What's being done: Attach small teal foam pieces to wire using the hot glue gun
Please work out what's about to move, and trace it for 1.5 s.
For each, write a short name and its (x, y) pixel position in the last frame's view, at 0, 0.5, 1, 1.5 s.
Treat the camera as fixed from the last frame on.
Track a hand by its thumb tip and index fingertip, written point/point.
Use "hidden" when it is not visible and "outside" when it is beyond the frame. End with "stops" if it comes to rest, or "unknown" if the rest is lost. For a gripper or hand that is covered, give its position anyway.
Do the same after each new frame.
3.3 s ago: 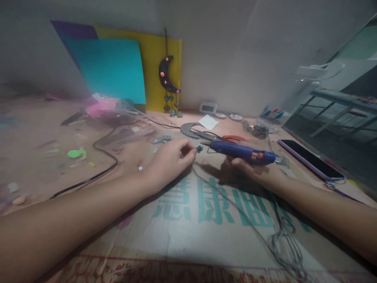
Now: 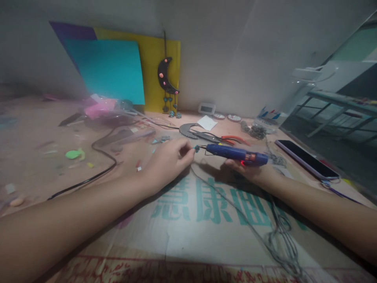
right hand: (221, 161)/(229, 162) (220, 161)/(225, 158) (221, 161)/(224, 156) (220, 162)/(229, 163)

